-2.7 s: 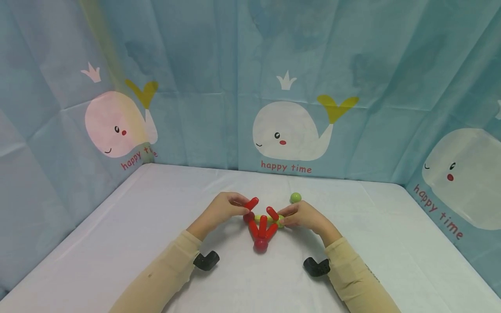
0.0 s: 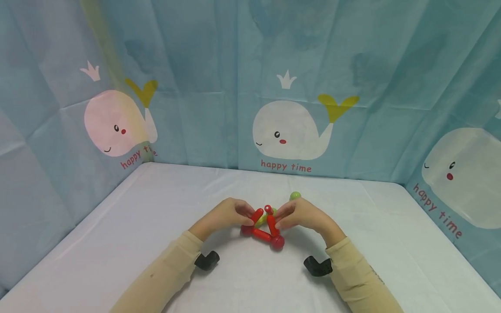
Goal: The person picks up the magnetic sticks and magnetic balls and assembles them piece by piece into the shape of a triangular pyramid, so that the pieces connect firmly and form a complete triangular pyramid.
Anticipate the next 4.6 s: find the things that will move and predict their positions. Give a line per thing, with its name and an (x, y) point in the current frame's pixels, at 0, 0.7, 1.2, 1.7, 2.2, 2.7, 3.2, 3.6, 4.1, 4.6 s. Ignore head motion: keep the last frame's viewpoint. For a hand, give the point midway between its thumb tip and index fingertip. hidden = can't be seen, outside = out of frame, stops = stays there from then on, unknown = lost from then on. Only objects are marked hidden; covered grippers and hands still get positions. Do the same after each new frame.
right hand: (270, 223) (266, 225) (265, 219) (265, 212) (265, 215) (265, 216) (264, 216) (266, 215) (276, 232) (280, 221)

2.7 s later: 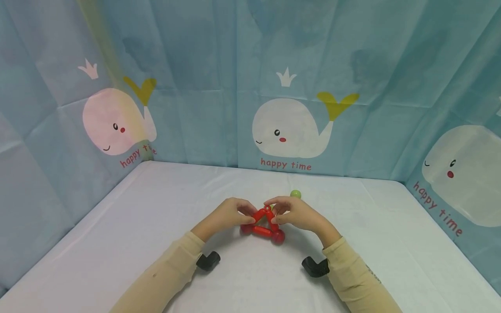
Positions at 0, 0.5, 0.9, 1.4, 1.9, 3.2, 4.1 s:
green magnetic ball: (295, 195) (295, 195) (295, 195) (295, 195) (295, 195) (295, 196) (284, 196)
left hand: (251, 220) (252, 219) (251, 219) (242, 224) stops
right hand: (265, 215) (264, 215) (266, 214) (275, 230) (280, 220) (290, 195) (277, 194)

